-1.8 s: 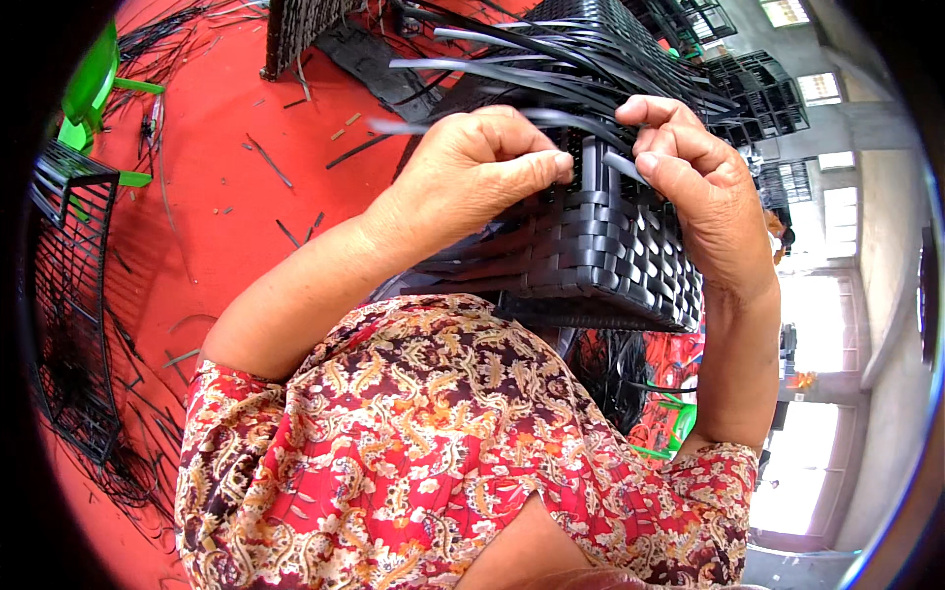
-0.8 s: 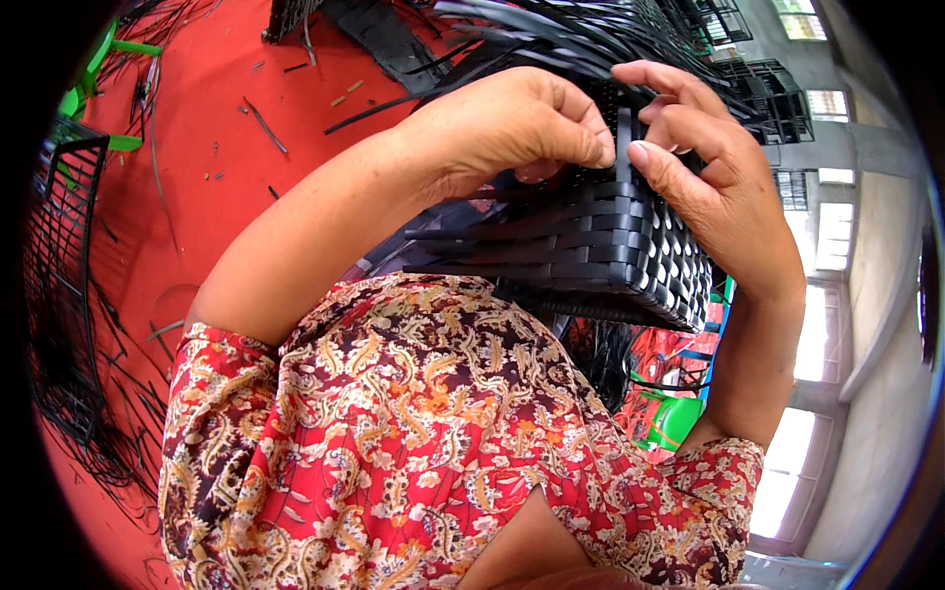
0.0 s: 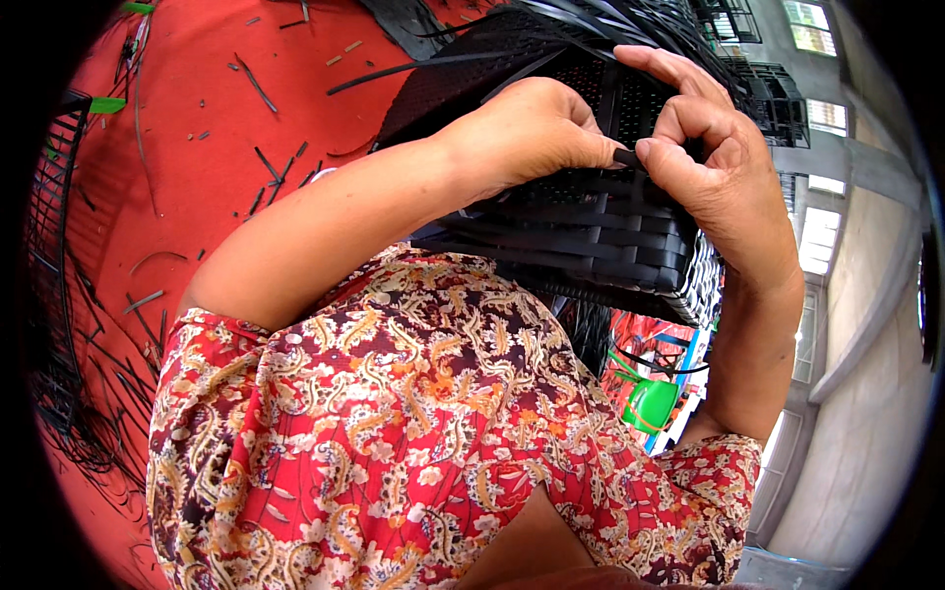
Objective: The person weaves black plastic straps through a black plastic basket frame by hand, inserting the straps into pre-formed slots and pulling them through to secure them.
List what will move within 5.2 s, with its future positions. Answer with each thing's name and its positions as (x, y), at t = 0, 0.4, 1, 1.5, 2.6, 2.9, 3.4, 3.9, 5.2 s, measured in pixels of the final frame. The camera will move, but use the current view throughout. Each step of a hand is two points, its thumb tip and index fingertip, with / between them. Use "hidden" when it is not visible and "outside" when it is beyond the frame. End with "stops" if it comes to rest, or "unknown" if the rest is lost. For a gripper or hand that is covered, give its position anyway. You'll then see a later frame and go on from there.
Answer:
black woven plastic basket frame: (583, 199) (582, 197) (588, 195) (606, 196) (637, 157) (630, 154) (647, 143) (658, 150) (663, 155)
black plastic strap: (626, 156) (616, 156) (608, 164) (597, 156) (475, 121) (499, 120) (675, 192) (677, 203) (683, 209)
left hand: (619, 157)/(595, 163) (604, 143)/(588, 146) (595, 158)/(606, 157) (577, 163)/(567, 158) (155, 273)/(154, 271) (167, 175)/(167, 171) (675, 169)/(686, 154) (683, 165)/(697, 175) (652, 157)/(670, 171)
right hand: (653, 147)/(674, 156) (640, 144)/(663, 159) (635, 141)/(666, 156) (661, 136)/(683, 135) (681, 263)/(687, 248) (666, 252)/(665, 239) (672, 221)/(663, 216) (659, 220)/(684, 237) (672, 253)/(687, 242)

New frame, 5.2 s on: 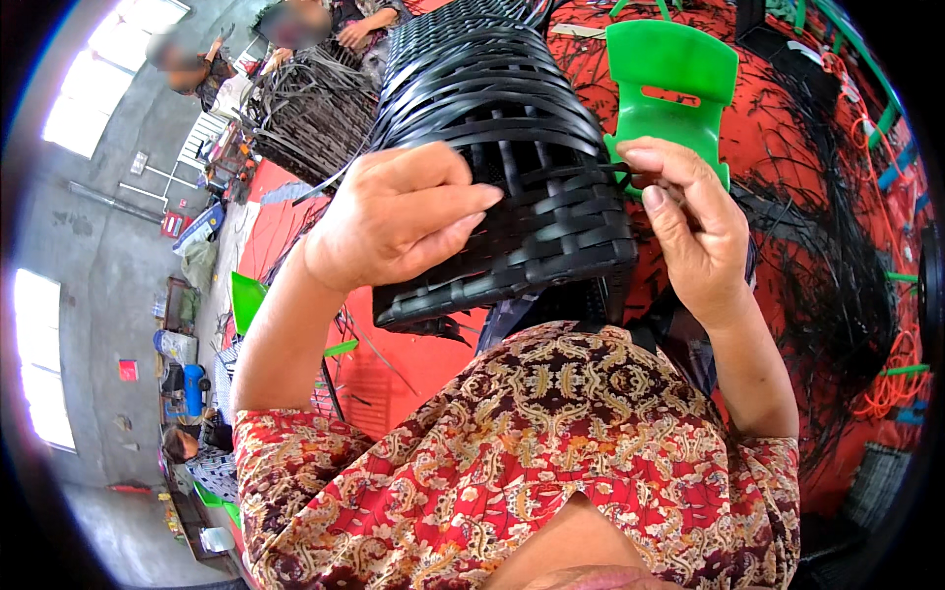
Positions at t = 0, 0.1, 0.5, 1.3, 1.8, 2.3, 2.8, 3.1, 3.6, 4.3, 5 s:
black woven plastic basket frame: (499, 177) (500, 173) (492, 175) (517, 161) (570, 167) (522, 199) (446, 229) (447, 217) (486, 210) (505, 158) (505, 158)
black plastic strap: (561, 174) (531, 179) (458, 210) (511, 209) (557, 214) (529, 249) (525, 257) (532, 249) (562, 258) (504, 195) (504, 195)
black plastic strap: hidden hidden hidden hidden hidden hidden hidden hidden hidden (504, 130) (481, 142)
left hand: (462, 214)/(488, 195) (420, 223)/(435, 205) (387, 259)/(405, 241) (458, 245)/(476, 240) (486, 263)/(496, 281) (488, 286)/(496, 301) (478, 293)/(492, 309) (480, 291)/(493, 308) (506, 299)/(516, 316) (317, 298)/(325, 282) (436, 197)/(427, 173)
right hand: (641, 195)/(632, 171) (646, 195)/(635, 166) (670, 248)/(660, 161) (705, 200)/(682, 130) (754, 222)/(742, 142) (604, 327)/(592, 190) (520, 351)/(463, 217) (512, 331)/(416, 218) (538, 326)/(460, 240) (670, 164)/(672, 149) (544, 145)/(554, 125)

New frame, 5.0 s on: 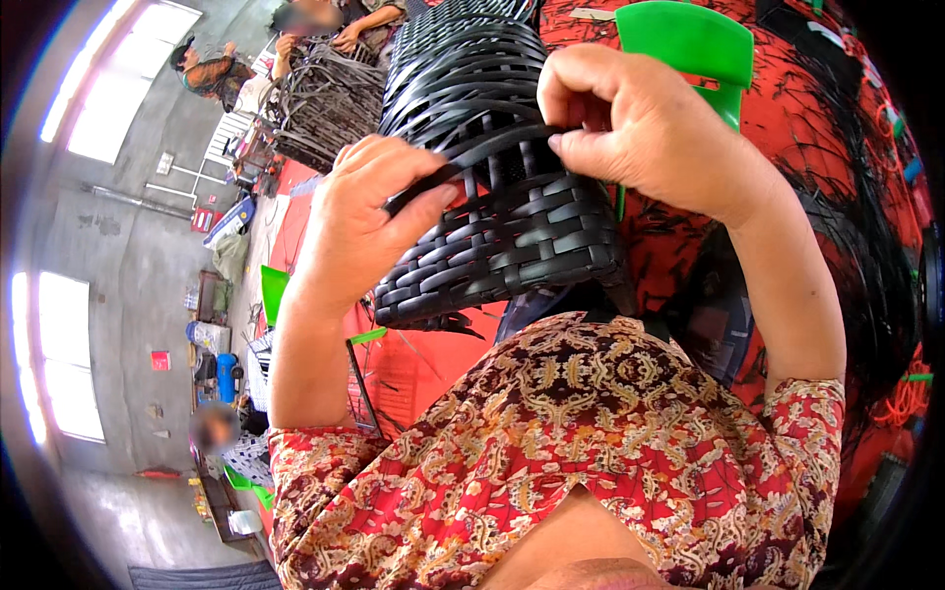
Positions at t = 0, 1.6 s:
black woven plastic basket frame: (487, 177) (506, 172)
left hand: (450, 197)/(441, 173) (540, 168)/(537, 154)

